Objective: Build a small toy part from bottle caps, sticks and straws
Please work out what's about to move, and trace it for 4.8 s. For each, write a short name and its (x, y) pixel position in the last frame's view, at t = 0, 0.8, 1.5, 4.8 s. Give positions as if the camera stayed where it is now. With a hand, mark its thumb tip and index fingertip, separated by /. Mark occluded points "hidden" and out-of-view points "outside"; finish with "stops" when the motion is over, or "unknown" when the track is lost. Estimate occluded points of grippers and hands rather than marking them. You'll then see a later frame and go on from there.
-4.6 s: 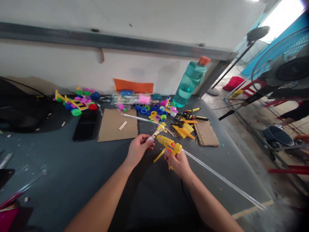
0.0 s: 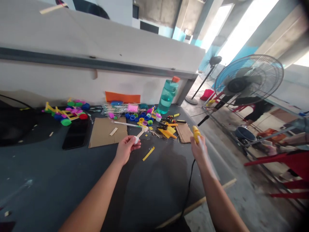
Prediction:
wooden stick toy part with white bottle cap: (140, 135) (140, 133) (140, 135) (137, 144)
flat yellow stick: (149, 153) (149, 153) (149, 156) (139, 140)
left hand: (136, 137)/(136, 139) (138, 139)/(137, 139) (138, 140)/(140, 140) (140, 144)/(138, 138)

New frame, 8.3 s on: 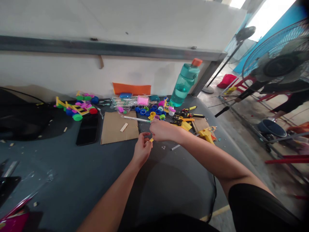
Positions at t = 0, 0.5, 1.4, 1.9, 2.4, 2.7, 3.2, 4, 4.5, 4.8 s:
wooden stick toy part with white bottle cap: (149, 141) (149, 141) (149, 141) (149, 143) (148, 135) (147, 131) (149, 130) stops
flat yellow stick: (152, 140) (151, 140) (151, 139) (150, 140) (148, 132) (146, 129) (149, 130) stops
left hand: (151, 142)/(150, 135) (151, 142)/(150, 135) (151, 141)/(150, 134) (148, 137)/(149, 134) (146, 136)/(147, 132) (147, 135)/(145, 130) (149, 137)/(143, 128) stops
right hand: (156, 135)/(155, 135) (154, 135)/(155, 135) (153, 134)/(153, 133) (151, 135)/(151, 131) (163, 129)/(161, 131) (155, 134)/(153, 136) (151, 134)/(151, 136) (151, 136)/(151, 138) unknown

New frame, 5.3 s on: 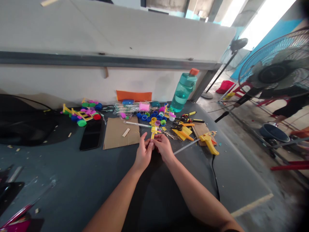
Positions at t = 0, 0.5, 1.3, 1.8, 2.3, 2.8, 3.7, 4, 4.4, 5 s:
right hand: (151, 139)/(155, 138) (153, 139)/(153, 141) (155, 138)/(154, 141) (156, 137)/(154, 138) (161, 134)/(159, 134) (154, 138)/(155, 136) (155, 135)/(156, 141) (156, 136)/(156, 140) stops

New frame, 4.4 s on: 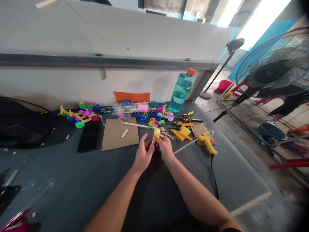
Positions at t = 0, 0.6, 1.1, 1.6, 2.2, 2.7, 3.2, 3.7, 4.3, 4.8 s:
wooden stick toy part with white bottle cap: (154, 137) (154, 137) (152, 143) (149, 148) (150, 147) (152, 147) (152, 147) (152, 147) (152, 147) (151, 143)
flat yellow stick: (155, 137) (154, 138) (152, 144) (149, 150) (150, 147) (153, 147) (153, 147) (153, 148) (153, 148) (150, 139)
left hand: (154, 145)/(148, 135) (153, 144)/(147, 134) (150, 141)/(147, 135) (149, 142)/(147, 135) (146, 140)/(147, 136) stops
right hand: (154, 137)/(156, 140) (154, 138)/(155, 140) (151, 139)/(152, 143) (148, 145)/(150, 149) (149, 143)/(152, 148) (150, 143)/(151, 148) (149, 143)/(151, 148) (151, 144)/(151, 148) (150, 144)/(152, 148) (158, 135)/(158, 138)

